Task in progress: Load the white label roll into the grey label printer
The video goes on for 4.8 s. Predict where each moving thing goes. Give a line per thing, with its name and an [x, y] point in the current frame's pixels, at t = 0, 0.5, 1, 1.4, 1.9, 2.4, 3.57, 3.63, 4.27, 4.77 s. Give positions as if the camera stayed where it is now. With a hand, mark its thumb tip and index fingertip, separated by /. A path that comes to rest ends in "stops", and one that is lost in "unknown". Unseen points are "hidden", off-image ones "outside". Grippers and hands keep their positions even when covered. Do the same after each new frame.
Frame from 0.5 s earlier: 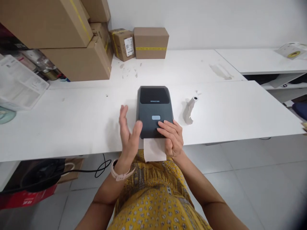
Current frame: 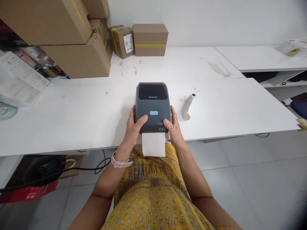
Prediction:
left hand: [147, 115]/[140, 104] [143, 129]/[131, 117] [153, 144]/[154, 142] [138, 142]/[141, 148] [145, 131]/[133, 115] [141, 131]/[133, 115] [137, 131]/[132, 117] [137, 131]/[132, 117] [138, 134]/[133, 119] [140, 133]/[134, 117]
right hand: [164, 119]/[170, 105] [163, 118]/[171, 105] [163, 119]/[169, 105] [160, 120]/[153, 114] [162, 127]/[160, 114] [172, 127]/[171, 111] [156, 107]/[168, 98] [154, 105]/[165, 98] [147, 113]/[156, 107] [169, 102]/[168, 103]

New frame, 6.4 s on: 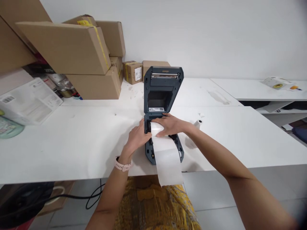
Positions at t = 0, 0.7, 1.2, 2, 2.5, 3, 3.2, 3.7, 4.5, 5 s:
large white label roll: [158, 128] [187, 116] [182, 118] stops
small white paper roll: [198, 125] [198, 125] [198, 125] [165, 133] [159, 136] stops
left hand: [147, 133]/[146, 119] [146, 132]/[144, 118] [147, 132]/[144, 118] [147, 132]/[145, 118] [150, 131]/[146, 117] [150, 132]/[144, 116] [151, 132]/[146, 116] [152, 131]/[148, 116] [154, 131]/[148, 115] [159, 135]/[145, 114]
right hand: [156, 136]/[150, 123] [187, 120]/[180, 106] [203, 118]/[198, 110] [163, 139]/[157, 132] [158, 136]/[153, 133] [158, 140]/[156, 137] [158, 146]/[157, 140] [157, 149]/[160, 138] [158, 149]/[156, 131] [161, 153]/[156, 134]

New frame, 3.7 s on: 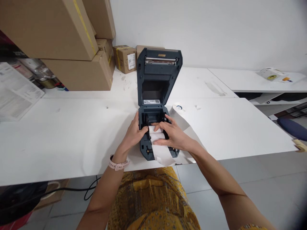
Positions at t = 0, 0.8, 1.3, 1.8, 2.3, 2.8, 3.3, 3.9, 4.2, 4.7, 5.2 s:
grey label printer: [156, 107] [156, 107] [156, 107] [156, 107] [162, 130] [159, 129] [159, 130] [159, 129] [161, 129] [159, 129] [160, 118]
left hand: [147, 126]/[142, 109] [149, 125]/[143, 108] [155, 130]/[139, 108] [174, 163]/[169, 140] [172, 194]/[179, 187] [155, 144]/[141, 128] [153, 169]/[157, 177] [171, 159]/[172, 177] [171, 168]/[174, 187] [142, 150]/[139, 136] [138, 116]/[136, 107]
right hand: [153, 144]/[155, 134] [153, 144]/[151, 126] [156, 149]/[151, 129] [185, 46]/[168, 48] [183, 137]/[170, 128] [172, 143]/[174, 123] [174, 142]/[178, 123] [173, 142]/[176, 123] [172, 146]/[167, 134] [166, 149]/[162, 138] [188, 112]/[197, 81]

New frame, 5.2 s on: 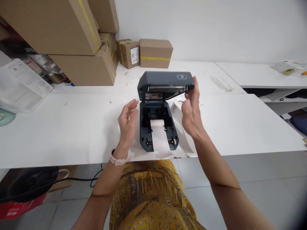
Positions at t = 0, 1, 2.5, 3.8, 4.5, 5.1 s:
grey label printer: [159, 112] [158, 102] stops
large white label roll: [178, 106] [178, 106] [180, 106] [155, 117] stops
small white paper roll: [157, 123] [157, 124] [192, 120] stops
left hand: [138, 109]/[136, 101] [146, 120]/[138, 103] [145, 119]/[138, 103] [143, 120]/[139, 103] [144, 119]/[141, 104] [156, 144]/[137, 124]
right hand: [185, 105]/[197, 74] [152, 126]/[148, 122] [179, 111]/[176, 102] [156, 150]/[146, 130] [150, 164]/[148, 136] [199, 72]/[189, 64]

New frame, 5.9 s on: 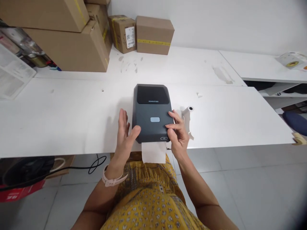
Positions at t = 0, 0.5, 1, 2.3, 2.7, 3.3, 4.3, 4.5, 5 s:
grey label printer: [153, 113] [152, 115] [152, 113] [153, 115] [154, 114] [153, 93] stops
large white label roll: [149, 108] [149, 108] [149, 108] [149, 108] [149, 108] [149, 108] [172, 93] [181, 96] [174, 103]
left hand: [136, 127]/[123, 109] [143, 126]/[137, 110] [146, 153]/[145, 154] [152, 143]/[130, 118] [138, 140]/[130, 115] [140, 111]/[134, 101] stops
right hand: [169, 130]/[165, 116] [167, 131]/[171, 111] [168, 129]/[172, 111] [156, 135]/[153, 125] [182, 137]/[174, 113] [180, 11]/outside [183, 104]/[170, 74] [182, 104]/[177, 83] [198, 103]/[195, 92]

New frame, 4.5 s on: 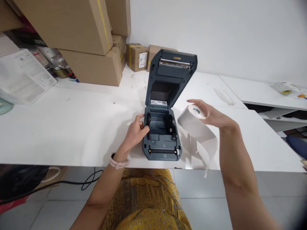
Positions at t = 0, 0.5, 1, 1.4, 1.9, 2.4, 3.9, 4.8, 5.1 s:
large white label roll: [191, 116] [183, 121] stops
small white paper roll: [196, 130] [196, 130] [235, 130] [159, 128] [158, 130] [159, 131] stops
left hand: [148, 127]/[146, 116] [148, 126]/[145, 115] [148, 126]/[146, 115] [148, 126]/[146, 116] [149, 126]/[146, 115] [149, 126]/[146, 115] [152, 126]/[146, 115] [158, 132]/[158, 127] [165, 148]/[167, 134]
right hand: [192, 122]/[187, 103] [206, 122]/[203, 111] [254, 123]/[218, 108] [156, 131]/[151, 124] [159, 132]/[152, 126] [156, 143]/[157, 136] [164, 150]/[156, 138] stops

